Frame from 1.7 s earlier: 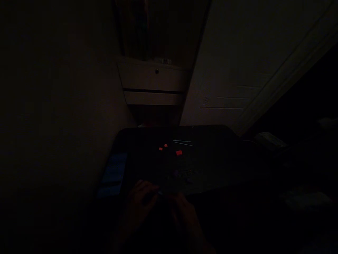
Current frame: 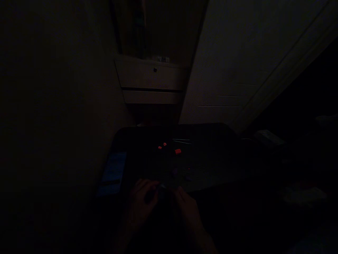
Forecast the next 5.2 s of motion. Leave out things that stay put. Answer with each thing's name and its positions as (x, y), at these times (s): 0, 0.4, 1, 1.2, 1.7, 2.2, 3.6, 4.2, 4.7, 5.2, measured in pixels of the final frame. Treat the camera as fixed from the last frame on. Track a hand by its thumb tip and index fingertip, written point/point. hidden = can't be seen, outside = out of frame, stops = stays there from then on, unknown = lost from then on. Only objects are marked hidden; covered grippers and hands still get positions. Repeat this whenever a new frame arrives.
small metal blade tool: (165, 188) (167, 186) (168, 189) (168, 188) (170, 188) (168, 192) (167, 187) (169, 187) (171, 191) (170, 188)
left hand: (155, 189)/(159, 185) (160, 188)/(162, 185) stops
right hand: (175, 199)/(166, 191) (176, 195)/(167, 189) (173, 195)/(167, 193) (174, 193)/(168, 192) (176, 196)/(170, 190) (171, 199)/(165, 193) (174, 203)/(164, 188) (176, 198)/(167, 190) (178, 192)/(173, 193) (176, 188)/(174, 190)

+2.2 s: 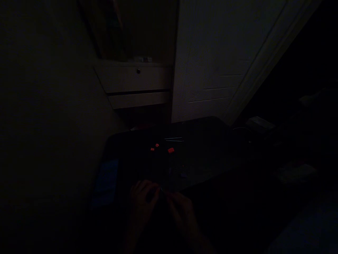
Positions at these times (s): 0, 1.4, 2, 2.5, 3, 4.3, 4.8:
small metal blade tool: (164, 192) (162, 188) (164, 188) (167, 191) (165, 188) (168, 184) (163, 188)
left hand: (156, 187)/(158, 188) (156, 187)/(158, 187) (157, 187)/(158, 187) (156, 187)/(159, 186) (156, 188)/(159, 187) (158, 190)/(159, 184) (153, 197)/(159, 184)
right hand: (167, 199)/(161, 194) (171, 202)/(160, 189) (172, 197)/(163, 190) (174, 191)/(169, 193) (172, 187)/(170, 190) (177, 187)/(170, 186) (174, 194)/(164, 189)

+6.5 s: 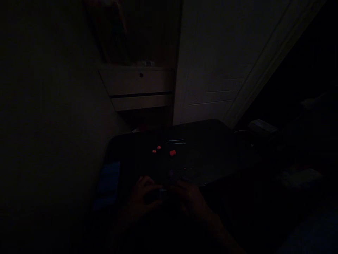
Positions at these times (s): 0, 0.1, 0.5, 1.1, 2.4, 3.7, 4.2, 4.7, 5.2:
small metal blade tool: (165, 190) (165, 191) (165, 198) (161, 193) (166, 196) (161, 194) (161, 192) (164, 189) (168, 186)
left hand: (159, 200)/(164, 188) (159, 200)/(164, 188) (158, 199)/(163, 188) (156, 198)/(160, 188) (161, 198)/(162, 187) (157, 191)/(158, 193) (156, 193)/(158, 194) stops
right hand: (181, 199)/(166, 193) (181, 199)/(167, 195) (180, 202)/(165, 201) (174, 201)/(161, 193) (183, 198)/(168, 198) (171, 208)/(161, 193) (171, 205)/(161, 194) (172, 202)/(164, 191) (176, 200)/(167, 188)

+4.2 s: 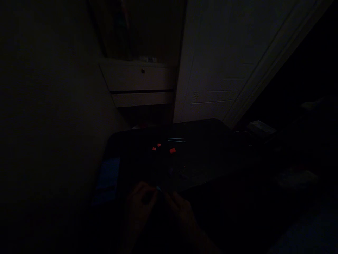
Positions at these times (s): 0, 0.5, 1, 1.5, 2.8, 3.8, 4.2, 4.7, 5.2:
small metal blade tool: (160, 190) (162, 187) (166, 184) (161, 188) (162, 186) stops
right hand: (169, 203)/(160, 191) (170, 200)/(162, 189) (174, 198)/(165, 186) (170, 201)/(161, 189) (170, 197)/(162, 187) stops

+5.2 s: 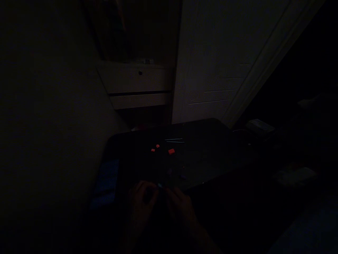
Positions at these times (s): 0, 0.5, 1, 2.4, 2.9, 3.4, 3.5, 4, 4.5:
left hand: (155, 189)/(155, 189) (155, 189)/(156, 190) (155, 188)/(156, 191) (159, 188)/(161, 188) (160, 187)/(161, 189) (157, 189)/(159, 188) (158, 189)/(160, 189) stops

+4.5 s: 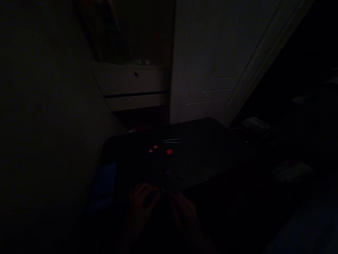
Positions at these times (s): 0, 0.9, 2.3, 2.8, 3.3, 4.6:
small metal blade tool: (164, 191) (157, 195) (161, 190) (159, 193) stops
left hand: (157, 192)/(159, 192) (153, 195)/(153, 197) (150, 194)/(151, 196) stops
right hand: (174, 202)/(164, 193) (169, 210)/(156, 196) (173, 205)/(162, 190) (171, 208)/(160, 195) (164, 206)/(156, 194) (165, 206)/(155, 196)

